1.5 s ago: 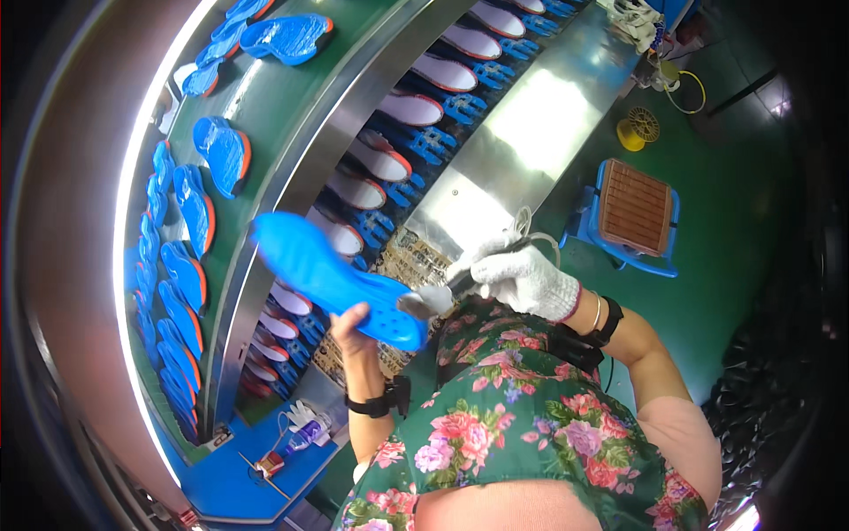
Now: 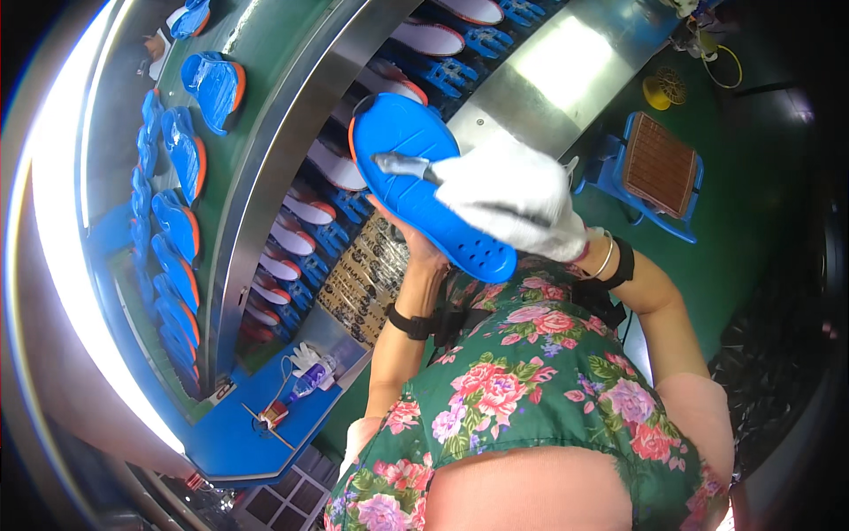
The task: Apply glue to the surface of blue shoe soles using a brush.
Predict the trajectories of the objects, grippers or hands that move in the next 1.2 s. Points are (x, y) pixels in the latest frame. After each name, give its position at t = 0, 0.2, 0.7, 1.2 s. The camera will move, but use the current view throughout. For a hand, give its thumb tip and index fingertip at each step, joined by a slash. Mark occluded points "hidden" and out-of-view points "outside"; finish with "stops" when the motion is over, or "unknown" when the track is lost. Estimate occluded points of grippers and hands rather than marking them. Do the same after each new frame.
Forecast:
blue shoe sole with orange edge: (427, 186) (416, 177) (393, 166) (373, 157)
glue brush with hose: (444, 175) (439, 219) (450, 203) (475, 214)
left hand: (368, 202)/(419, 164) (364, 203)/(420, 163) (357, 184)/(432, 159) (337, 168)/(395, 135)
right hand: (463, 214)/(446, 204) (465, 231)/(452, 224) (469, 231)/(456, 221) (482, 234)/(476, 221)

